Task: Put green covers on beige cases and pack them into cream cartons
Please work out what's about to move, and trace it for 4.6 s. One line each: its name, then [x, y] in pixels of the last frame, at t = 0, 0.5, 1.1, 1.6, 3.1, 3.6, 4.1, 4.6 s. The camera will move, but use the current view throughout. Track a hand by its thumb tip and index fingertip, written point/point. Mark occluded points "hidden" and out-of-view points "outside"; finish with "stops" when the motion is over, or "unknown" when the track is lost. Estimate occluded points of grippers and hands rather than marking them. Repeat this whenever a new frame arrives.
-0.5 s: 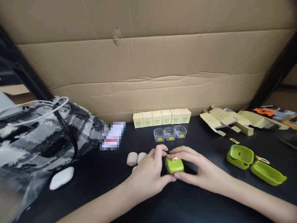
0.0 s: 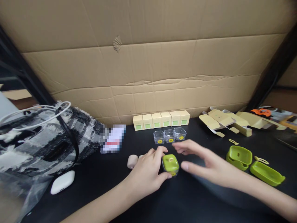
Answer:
green cover with beige case and loop: [170, 162] [167, 156] [165, 155] [165, 150] hidden hidden hidden hidden
clear plastic cup with yellow sticker: [171, 172] [168, 164] [167, 163] [166, 158] hidden hidden hidden hidden
cream carton: [223, 118] [223, 118] [219, 119] [221, 121] [166, 160] [171, 160] [171, 161] [175, 166]
left hand: [169, 175]/[168, 156] [165, 166]/[167, 155] [163, 163]/[166, 153] [164, 158]/[161, 152] [166, 180]/[150, 146] [159, 175]/[154, 145] [173, 192]/[166, 161] [181, 214]/[169, 164]
right hand: [181, 165]/[172, 148] [210, 116]/[214, 111] [218, 119]/[218, 116] [217, 122]/[218, 119] [198, 204]/[191, 183] [192, 215]/[186, 192] [193, 191]/[190, 197] [194, 190]/[187, 192]

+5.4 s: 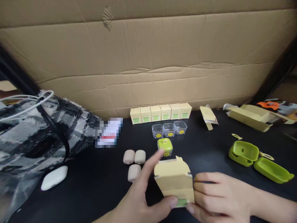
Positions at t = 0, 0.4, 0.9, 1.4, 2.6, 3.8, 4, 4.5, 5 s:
green cover with beige case and loop: [165, 145] [165, 145] [165, 147] [174, 160] [178, 177] hidden hidden hidden hidden
clear plastic cup with yellow sticker: [166, 153] [166, 153] [164, 154] [164, 166] hidden hidden hidden hidden hidden
cream carton: [175, 182] [185, 186] [186, 185] [188, 188] [186, 189] [178, 173] [146, 129] [131, 125] hidden
left hand: [172, 198]/[160, 151] [179, 212]/[167, 178] [176, 208]/[166, 175] [177, 203]/[164, 175] [176, 209]/[172, 170] [164, 190]/[168, 162] [140, 137]/[142, 123] [130, 120]/[131, 116] unknown
right hand: [197, 210]/[191, 213] [186, 148]/[186, 146] [167, 142]/[166, 144] [182, 157]/[181, 161] [201, 200]/[180, 163] [180, 150]/[176, 154] [177, 157]/[172, 159] [172, 173]/[169, 171] [172, 177]/[169, 174]

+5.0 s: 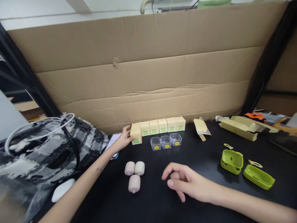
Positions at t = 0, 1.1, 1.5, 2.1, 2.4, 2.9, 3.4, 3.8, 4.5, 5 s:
green cover: [232, 159] [232, 160] [183, 189] [175, 193] [174, 194] [167, 180] [168, 178] [169, 181] [167, 179] [169, 179]
pale yellow loop: [228, 146] [228, 146] [228, 146] [228, 146] [227, 145] [189, 159] [173, 179] [174, 182] [169, 180] [172, 179]
right hand: [166, 182]/[165, 182] [222, 151]/[224, 152] [180, 178]/[179, 180] [219, 138]/[232, 143] [226, 147]/[233, 147] [190, 163]/[191, 161] [177, 178]/[174, 178] [175, 179]/[171, 181] [175, 186]/[167, 177] [171, 179]/[167, 171]

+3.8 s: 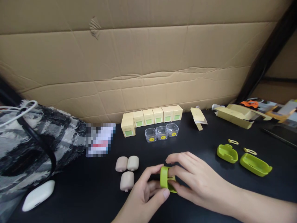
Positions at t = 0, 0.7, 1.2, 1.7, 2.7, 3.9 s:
green cover: [167, 179] [165, 179] [168, 178] [170, 185] [171, 191] [171, 195]
pale yellow loop: [172, 178] [166, 180] [169, 176] [168, 184] [166, 188] [166, 194]
beige case: [133, 163] [133, 163] [133, 163] [133, 163] [133, 163] [141, 166]
left hand: [169, 188]/[167, 168] [164, 186]/[165, 167] [160, 178]/[168, 173] [159, 176]/[173, 175] [161, 186]/[178, 184] [161, 184]/[178, 193]
right hand: [174, 175]/[169, 177] [174, 184]/[165, 175] [169, 175]/[163, 165] [170, 190]/[180, 186] [175, 186]/[187, 192] [143, 176]/[143, 168]

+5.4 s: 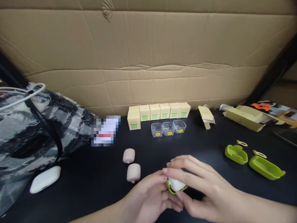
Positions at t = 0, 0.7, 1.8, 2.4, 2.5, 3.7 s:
green cover: [176, 188] [180, 194] [181, 148] [156, 126] stops
pale yellow loop: hidden hidden [188, 146] [159, 122] [159, 122] [156, 123]
beige case: [177, 183] [179, 188] [171, 150] [155, 133] stops
left hand: [170, 178]/[177, 183] [171, 184]/[174, 185] [179, 198]/[175, 175] [182, 198]/[177, 190] [183, 200]/[177, 190] [182, 202]/[178, 191]
right hand: [179, 190]/[163, 175] [178, 193]/[167, 184] [178, 160]/[172, 141] [158, 133]/[148, 122] [159, 132]/[149, 122] [155, 134]/[148, 124]

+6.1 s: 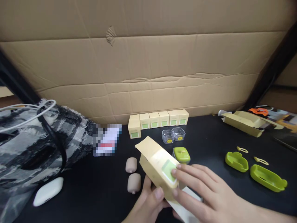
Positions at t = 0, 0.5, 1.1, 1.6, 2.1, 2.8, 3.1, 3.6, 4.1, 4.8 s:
clear plastic cup with yellow sticker: [182, 161] [182, 161] [182, 161] [182, 161] [182, 161] [182, 161] [182, 161] [182, 161] [181, 163] [173, 162]
cream carton: [160, 167] [161, 169] [165, 169] [165, 169] [169, 179] [170, 179] [169, 181] [173, 184] [193, 203] [190, 202]
left hand: [160, 185]/[167, 173] [167, 194]/[167, 173] [170, 201]/[168, 175] [158, 174]/[168, 175] [165, 189]/[171, 177] [167, 191]/[173, 181] [169, 198]/[174, 183] [177, 218]/[175, 185] outside/[164, 169] outside/[167, 185]
right hand: [188, 208]/[175, 193] outside/[174, 201] outside/[177, 201] [189, 219]/[169, 211] [192, 216]/outside [193, 213]/[188, 218] [191, 214]/[185, 218] [193, 218]/outside [189, 152]/[186, 151] [183, 153]/[183, 154]

